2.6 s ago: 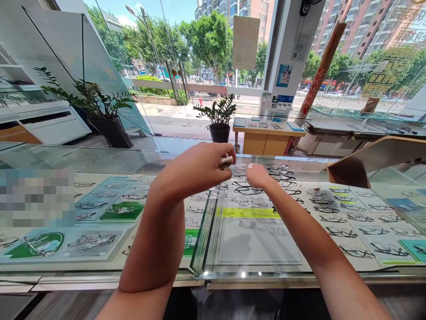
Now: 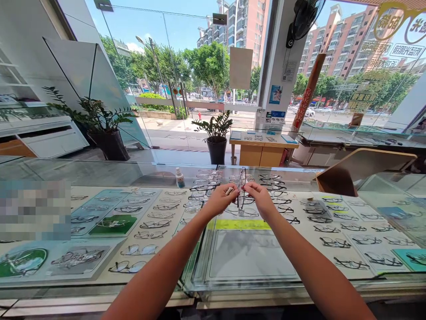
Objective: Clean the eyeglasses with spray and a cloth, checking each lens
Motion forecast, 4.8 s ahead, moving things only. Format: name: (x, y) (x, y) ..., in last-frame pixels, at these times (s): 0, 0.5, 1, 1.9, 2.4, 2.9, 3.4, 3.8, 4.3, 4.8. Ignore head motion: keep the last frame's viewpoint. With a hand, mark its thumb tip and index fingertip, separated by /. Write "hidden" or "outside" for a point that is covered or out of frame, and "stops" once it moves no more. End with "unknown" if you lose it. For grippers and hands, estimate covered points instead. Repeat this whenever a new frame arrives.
thin black half-rim eyeglasses with tag: (242, 189) (244, 187) (243, 193) (254, 178) (263, 172) (267, 174) (272, 171) (262, 174) (246, 187) (243, 190)
beige cleaning cloth: (228, 190) (225, 187) (217, 180) (235, 196) (216, 181) (177, 177) (182, 171) (220, 194) (221, 196) (220, 184)
small spray bottle: (180, 179) (180, 179) (180, 179) (180, 179) (180, 179) (179, 176) (179, 164) (219, 175) (222, 182) (222, 183)
left hand: (240, 191)/(235, 198) (234, 185)/(233, 191) (219, 180)/(220, 180) (243, 195)/(242, 195) (226, 178)/(217, 167) (188, 177)/(174, 173) (188, 169)/(185, 169) (225, 175)/(227, 183) (221, 173)/(227, 190) (230, 179)/(223, 192)
right hand: (244, 186)/(243, 189) (247, 185)/(246, 189) (245, 189)/(249, 195) (259, 177)/(257, 180) (269, 172)/(267, 173) (277, 169)/(275, 170) (277, 172)/(276, 171) (262, 177)/(263, 179) (246, 187)/(246, 189) (244, 188)/(243, 192)

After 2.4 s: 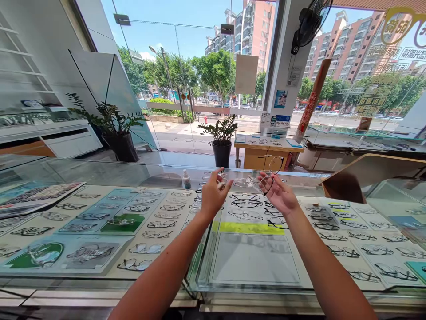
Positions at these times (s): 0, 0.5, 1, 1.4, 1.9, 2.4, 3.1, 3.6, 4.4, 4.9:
thin black half-rim eyeglasses with tag: (268, 175) (272, 178) (277, 174) (267, 177) (251, 189) (248, 192) (258, 183) (259, 183) stops
beige cleaning cloth: (221, 183) (183, 179) (189, 173) (225, 195) (226, 197) (225, 186) (194, 172) (185, 180) (177, 169) (233, 204)
small spray bottle: (186, 180) (186, 178) (187, 166) (225, 177) (228, 184) (227, 185) (195, 167) (186, 176) (191, 182) (191, 182)
left hand: (231, 180)/(223, 169) (195, 179)/(181, 175) (194, 171)/(192, 171) (230, 177)/(232, 185) (227, 175)/(232, 192) (235, 181)/(228, 194) (201, 171)/(197, 170) (196, 179)/(188, 181) (186, 165)/(179, 165) (237, 192)/(235, 189)
right hand: (274, 175)/(272, 177) (282, 172)/(280, 173) (281, 175)/(281, 174) (267, 180)/(267, 182) (251, 189)/(251, 192) (249, 191)/(248, 194) (262, 182)/(260, 183) (263, 182)/(261, 182) stops

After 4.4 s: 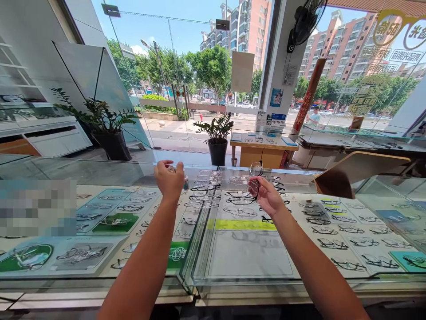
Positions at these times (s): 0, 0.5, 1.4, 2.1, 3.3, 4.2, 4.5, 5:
thin black half-rim eyeglasses with tag: (255, 180) (255, 179) (253, 181) (247, 184) stops
beige cleaning cloth: (171, 168) (227, 202) (236, 201) (237, 204) (240, 204) (242, 205) (244, 204) (242, 202)
left hand: (180, 163)/(173, 164) (231, 190)/(230, 187) (238, 183)/(234, 187) (242, 188)/(239, 190) (245, 190)/(246, 198) (248, 203)/(248, 202) (249, 205)/(251, 199) (251, 197)/(250, 195)
right hand: (258, 178)/(256, 179) (259, 177)/(257, 178) (255, 180)/(253, 182) (246, 185)/(248, 186) (245, 187)/(246, 189) (247, 185)/(246, 188) stops

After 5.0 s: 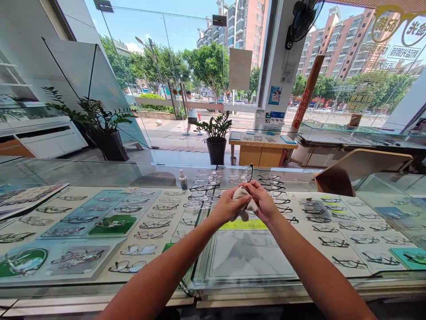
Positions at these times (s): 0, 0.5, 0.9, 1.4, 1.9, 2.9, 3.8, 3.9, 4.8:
thin black half-rim eyeglasses with tag: (248, 182) (245, 181) (250, 184) (247, 183) (250, 184) (260, 180) (245, 191) (245, 191) (243, 193)
beige cleaning cloth: (243, 202) (237, 201) (245, 203) (239, 197) (242, 202) (251, 208) (235, 188) (235, 188) (231, 190)
left hand: (252, 197)/(251, 195) (243, 187)/(245, 193) (249, 195)/(249, 200) (248, 190)/(247, 188) (243, 184)/(249, 190) (253, 196)/(255, 213) (231, 176)/(239, 185) (232, 176)/(240, 187) (241, 183)/(240, 189)
right hand: (249, 185)/(249, 188) (246, 186)/(244, 188) (251, 184)/(254, 188) (247, 185)/(244, 186) (251, 183)/(248, 183) (258, 182)/(257, 185) (247, 188)/(247, 194) (246, 189)/(246, 195) (244, 192)/(243, 197)

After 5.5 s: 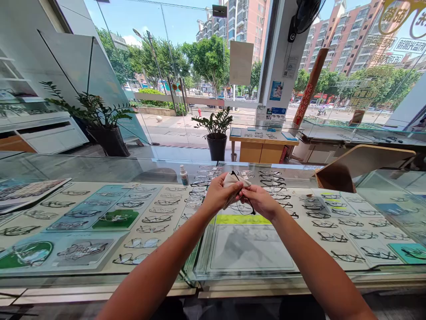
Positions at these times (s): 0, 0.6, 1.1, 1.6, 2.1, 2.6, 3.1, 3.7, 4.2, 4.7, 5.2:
thin black half-rim eyeglasses with tag: (240, 190) (242, 190) (241, 191) (245, 188) (241, 192) (243, 188) (239, 193) (249, 181) (252, 177) (264, 170) (260, 176)
beige cleaning cloth: (232, 184) (233, 187) (232, 189) (231, 188) (232, 189) (233, 186) (231, 190) (235, 186) (236, 187) (238, 189) (230, 187)
left hand: (245, 183)/(239, 184) (238, 174)/(237, 182) (244, 183)/(238, 183) (238, 181)/(239, 182) (238, 175)/(235, 185) (242, 187)/(241, 181) (236, 174)/(235, 186) (226, 168)/(238, 169) unknown
right hand: (241, 190)/(238, 194) (242, 187)/(241, 192) (241, 190)/(238, 194) (245, 186)/(243, 193) (241, 189)/(239, 196) (244, 186)/(242, 191) (240, 190)/(238, 197) (247, 183)/(247, 187) (249, 184)/(247, 188) (265, 170)/(263, 175) (263, 176)/(260, 178)

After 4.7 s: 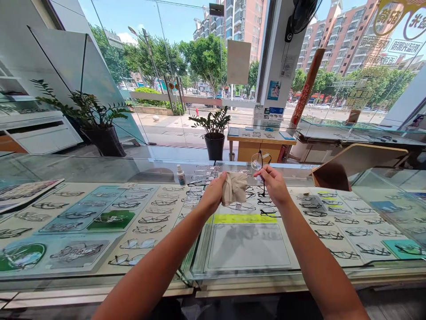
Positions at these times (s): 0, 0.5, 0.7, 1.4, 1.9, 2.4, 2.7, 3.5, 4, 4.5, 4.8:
thin black half-rim eyeglasses with tag: (260, 169) (256, 175) (255, 178) (241, 183) (246, 133) (233, 118) (237, 120) (241, 119) (243, 120) stops
beige cleaning cloth: (235, 188) (227, 186) (221, 186) (224, 189) (188, 146) (179, 138) (184, 137) (189, 135) (188, 137) (190, 137) (192, 140)
left hand: (228, 169)/(233, 178) (223, 166)/(228, 177) (222, 167)/(225, 178) (246, 194)/(227, 190) (230, 141)/(196, 143) (224, 130)/(190, 134) (230, 131)/(195, 135) (230, 132)/(202, 133) (230, 132)/(201, 133) (230, 133)/(203, 135) (233, 136)/(203, 135)
right hand: (261, 169)/(260, 174) (259, 175)/(256, 177) (257, 177)/(255, 181) (253, 187)/(252, 193) (285, 137)/(278, 127) (256, 142)/(275, 118) (257, 142)/(279, 113) (262, 138)/(278, 118) (265, 137)/(278, 119) (264, 138)/(277, 119) (264, 138)/(276, 122)

